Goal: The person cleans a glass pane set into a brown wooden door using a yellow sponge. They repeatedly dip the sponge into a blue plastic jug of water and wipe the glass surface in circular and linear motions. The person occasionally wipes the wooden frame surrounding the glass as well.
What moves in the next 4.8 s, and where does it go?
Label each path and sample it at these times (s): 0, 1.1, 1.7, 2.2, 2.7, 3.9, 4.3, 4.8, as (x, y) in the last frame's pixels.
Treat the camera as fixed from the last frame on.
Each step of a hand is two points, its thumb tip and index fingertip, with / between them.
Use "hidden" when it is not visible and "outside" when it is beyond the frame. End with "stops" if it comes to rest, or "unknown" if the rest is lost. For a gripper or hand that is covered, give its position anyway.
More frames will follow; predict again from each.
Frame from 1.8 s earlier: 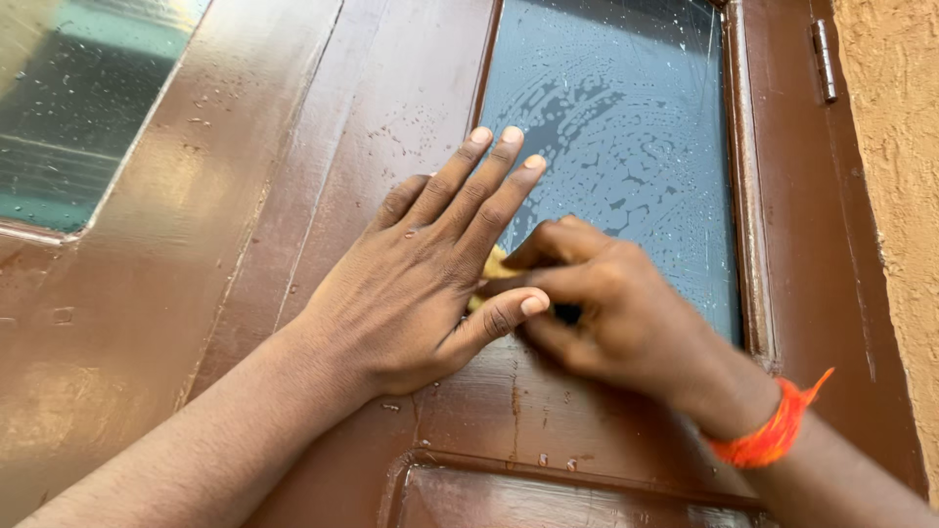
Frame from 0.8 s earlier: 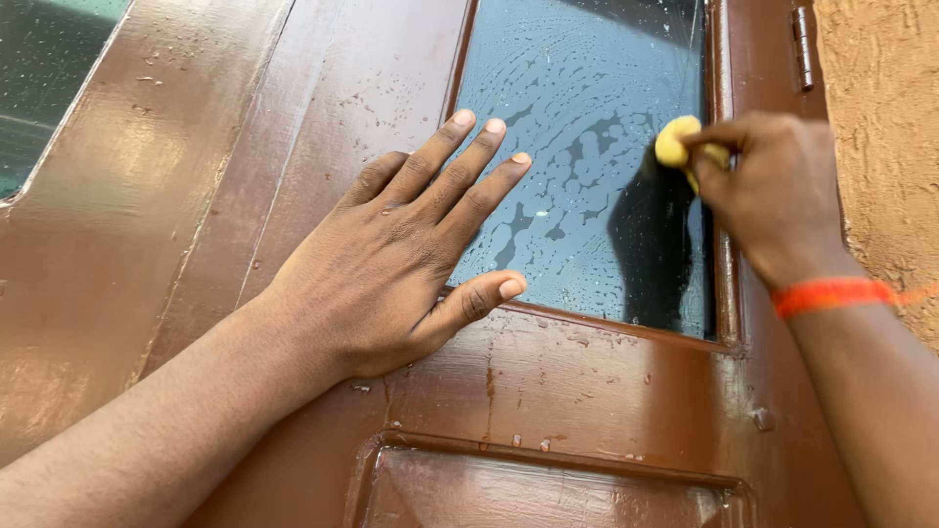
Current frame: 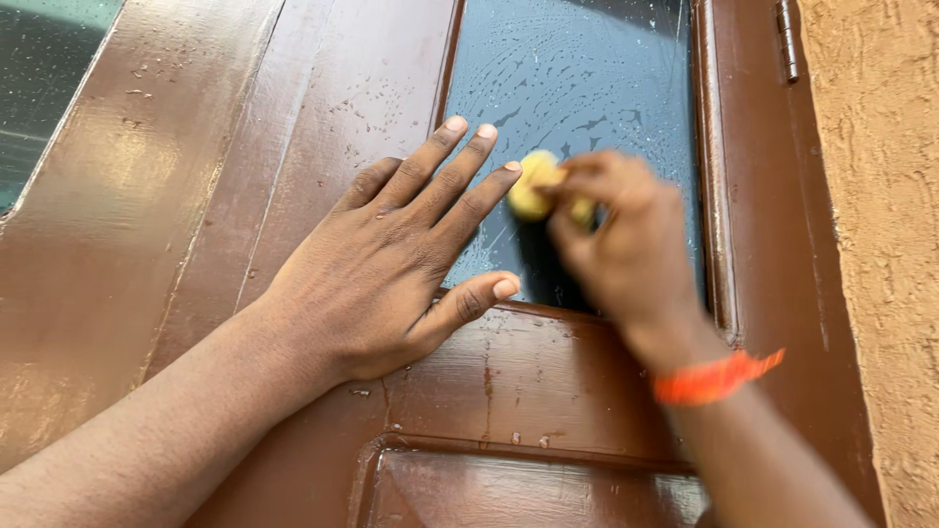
yellow sponge: (543, 188) (552, 39) (540, 106) (465, 261) (547, 51) hidden (659, 110) (653, 157)
left hand: (508, 285)/(504, 163) (559, 139)/(536, 30) (569, 150)/(545, 27) (550, 142)/(536, 39) (543, 135)/(527, 38) (541, 133)/(530, 36) (546, 147)/(539, 47) (543, 148)/(536, 47)
right hand: (563, 207)/(549, 187) (545, 43)/(539, 31) (536, 109)/(521, 97) (494, 274)/(480, 261) (508, 52)/(518, 43) (491, 133)/(478, 99) (651, 131)/(651, 103) (661, 170)/(651, 148)

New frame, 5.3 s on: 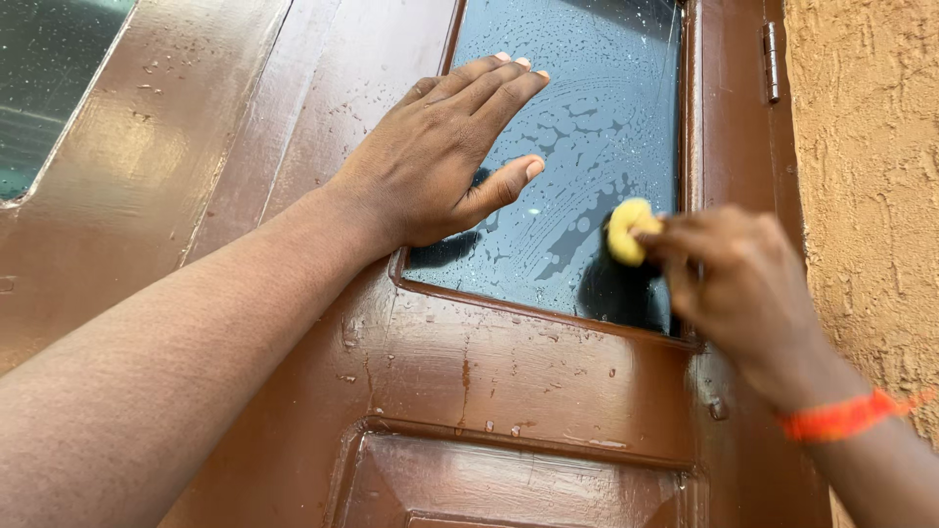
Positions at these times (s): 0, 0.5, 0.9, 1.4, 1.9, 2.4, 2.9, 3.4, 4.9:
yellow sponge: (634, 232) (660, 268) (638, 400) outside outside outside outside hidden hidden
left hand: (533, 165)/(530, 77) (535, 181)/(533, 87) (544, 269)/(543, 172) (594, 499)/(561, 362) unknown
right hand: (657, 247)/(637, 242) (666, 290)/(659, 271) (662, 439)/(651, 391) outside outside outside outside outside outside

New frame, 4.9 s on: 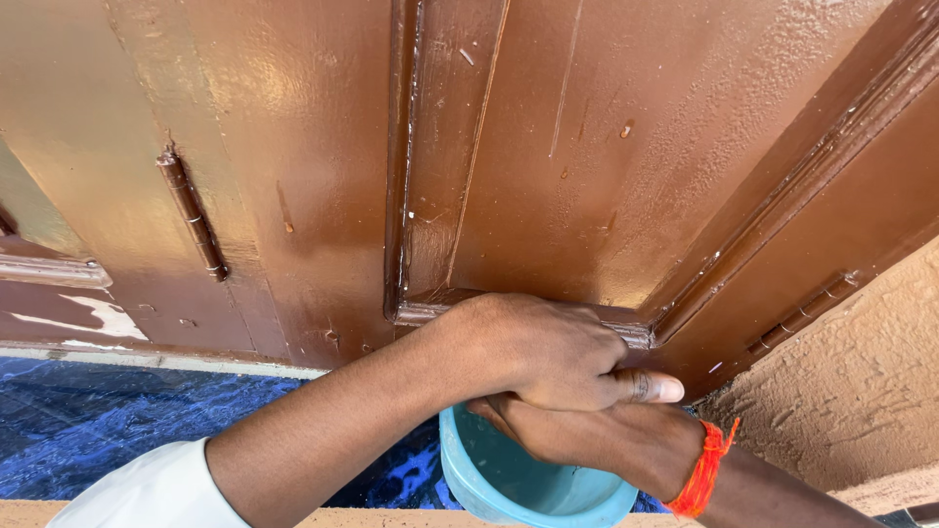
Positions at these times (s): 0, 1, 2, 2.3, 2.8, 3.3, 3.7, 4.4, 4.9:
yellow sponge: hidden hidden (529, 414) (575, 364) (819, 3) hidden hidden hidden hidden
left hand: (678, 398)/(639, 373) (666, 387)/(601, 377) (688, 365)/(624, 370) (748, 295)/(645, 331) unknown
right hand: (473, 412)/(456, 380) (475, 402)/(469, 375) (523, 459)/(493, 403) (575, 411)/(555, 365) unknown

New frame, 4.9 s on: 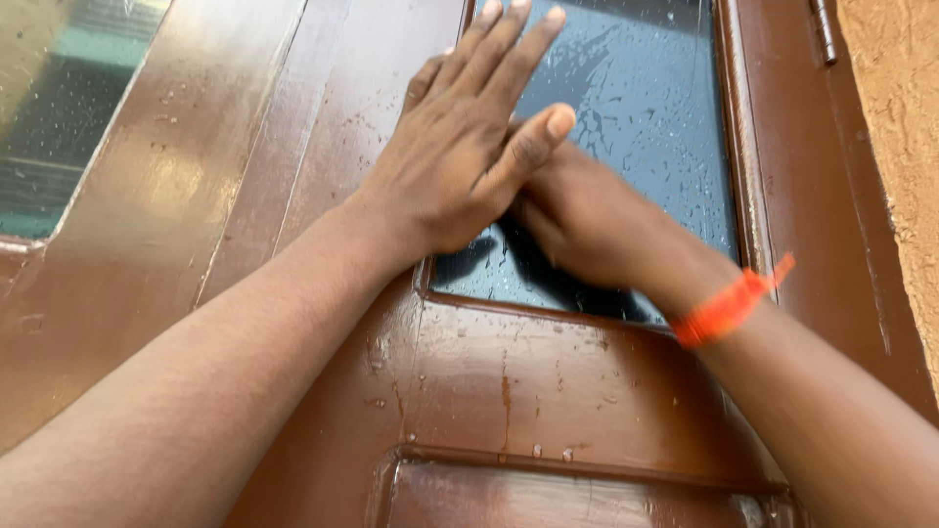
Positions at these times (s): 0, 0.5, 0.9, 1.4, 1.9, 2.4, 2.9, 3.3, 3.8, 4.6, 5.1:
yellow sponge: (537, 53) (537, 21) (474, 266) (569, 158) (647, 67) (660, 141) (639, 216) (673, 87) (621, 190) (646, 140) (627, 254)
left hand: (562, 129)/(547, 18) (560, 122)/(530, 29) (557, 119)/outside (560, 124)/(533, 12) (563, 135)/(541, 33) (569, 162)/(546, 76) (569, 168)/(547, 84) (570, 167)/(550, 82) (573, 161)/(547, 75) (574, 162)/(551, 78) (570, 164)/(549, 83)
right hand: (501, 194)/(478, 159) (529, 30)/outside (514, 260)/(474, 248) (570, 183)/(544, 140) (651, 80)/(650, 35) (671, 156)/(655, 106) (641, 236)/(642, 206) (698, 107)/(682, 95) (642, 213)/(629, 187) (664, 160)/(651, 143) (644, 267)/(630, 245)

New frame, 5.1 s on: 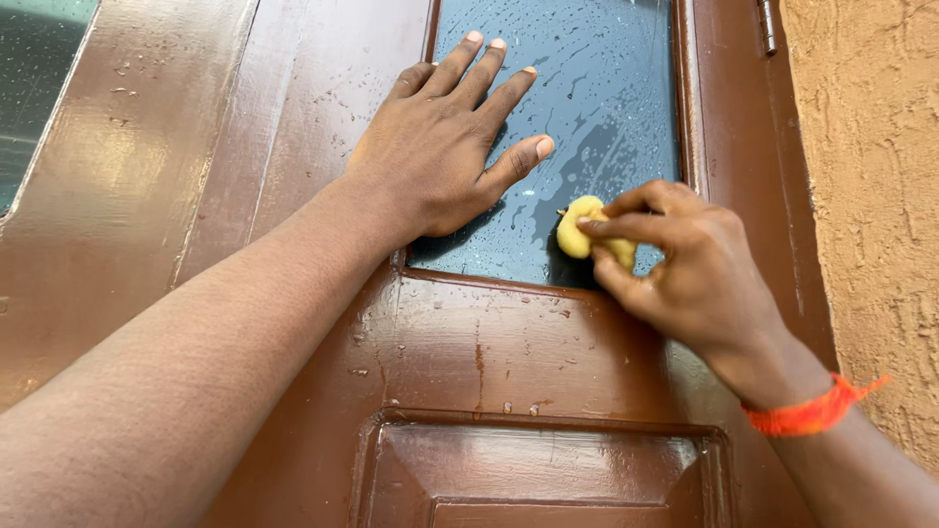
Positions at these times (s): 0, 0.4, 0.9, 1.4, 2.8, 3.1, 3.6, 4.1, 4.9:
yellow sponge: (591, 230) (656, 123) (486, 225) (536, 64) (614, 60) (500, 244) (508, 99) (646, 100) (508, 75)
left hand: (542, 147)/(523, 67) (541, 145)/(522, 67) (538, 130)/(519, 53) (528, 113)/(515, 42) (539, 126)/(521, 38) (538, 124)/(516, 43) (532, 118)/(514, 46) unknown
right hand: (606, 242)/(594, 222) (665, 127)/(659, 109) (510, 233)/(506, 230) (503, 81)/(506, 63) (630, 93)/(632, 72) (546, 258)/(517, 236) (517, 120)/(505, 94) (633, 133)/(628, 114) (500, 92)/(497, 69)

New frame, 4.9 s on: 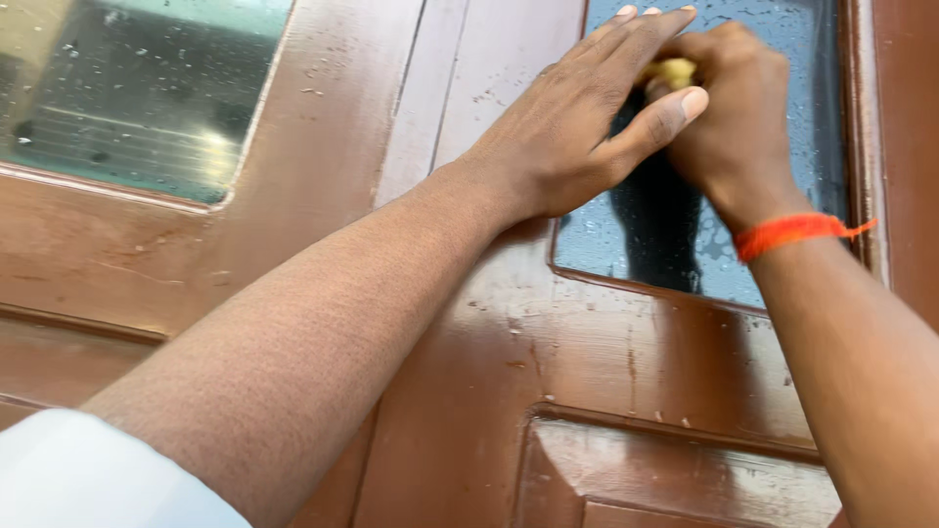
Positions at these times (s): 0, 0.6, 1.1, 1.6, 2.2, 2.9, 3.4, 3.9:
yellow sponge: (672, 73) (510, 156) (430, 185) (396, 50) outside outside outside hidden
left hand: (687, 111)/(681, 13) (529, 75)/outside (437, 58)/outside (275, 18)/outside (60, 13)/outside (61, 9)/outside outside outside
right hand: (660, 91)/(659, 67) (527, 191)/(507, 161) (462, 205)/(448, 176) unknown

